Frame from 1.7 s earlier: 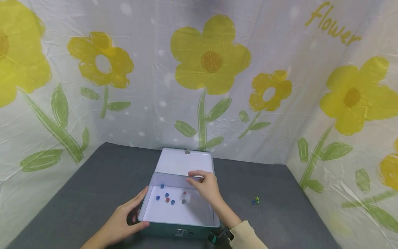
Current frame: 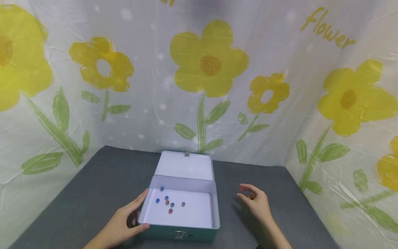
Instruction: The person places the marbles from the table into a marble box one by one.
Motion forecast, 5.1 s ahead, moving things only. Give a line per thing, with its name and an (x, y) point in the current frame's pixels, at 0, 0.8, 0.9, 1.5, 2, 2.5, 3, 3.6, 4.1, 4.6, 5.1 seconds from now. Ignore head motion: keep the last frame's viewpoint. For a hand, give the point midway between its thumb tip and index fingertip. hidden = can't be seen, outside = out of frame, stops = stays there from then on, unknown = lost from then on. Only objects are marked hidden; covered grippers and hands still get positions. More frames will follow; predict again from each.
green glass marble: hidden hidden (257, 204) (257, 203) (254, 197) (251, 191) (235, 181) (219, 173) (206, 169) (193, 167) (184, 169)
right hand: (235, 190) (253, 201) (253, 202) (253, 203) (253, 200) (247, 189) (232, 181) (217, 174) (205, 170) (191, 169) (183, 171)

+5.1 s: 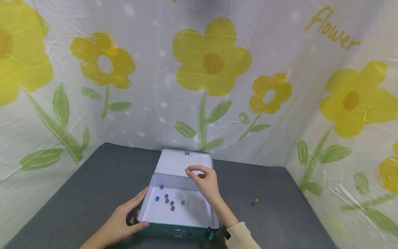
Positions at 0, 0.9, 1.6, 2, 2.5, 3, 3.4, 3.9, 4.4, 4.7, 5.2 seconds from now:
green glass marble: (187, 170) (169, 198) stops
right hand: (183, 170) (186, 173) (193, 174) (204, 177) (219, 182) (236, 183) (247, 187) (252, 193) (252, 197) stops

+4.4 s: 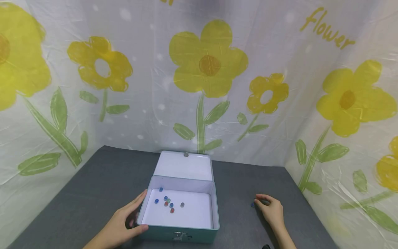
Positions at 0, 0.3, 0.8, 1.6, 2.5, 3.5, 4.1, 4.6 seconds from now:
yellow glass marble: (256, 201) (256, 201) (257, 200) (259, 191) (235, 187) (208, 173) (191, 174) (176, 205)
right hand: (252, 198) (252, 199) (252, 198) (256, 189) (231, 185) (204, 173) (188, 174) (184, 180)

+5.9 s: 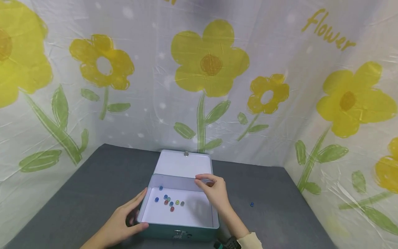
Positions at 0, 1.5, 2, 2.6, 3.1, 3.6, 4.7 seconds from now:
blue glass marble: (252, 204) (252, 204) (252, 204) (251, 203) (252, 202) (256, 194) (227, 179)
right hand: (192, 179) (244, 190) (246, 200) (248, 202) (249, 199) (252, 192) (224, 178)

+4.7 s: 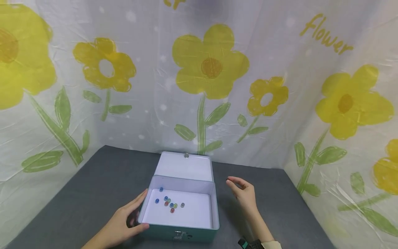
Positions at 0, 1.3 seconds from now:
blue glass marble: (228, 180) (188, 175)
right hand: (224, 179) (185, 176)

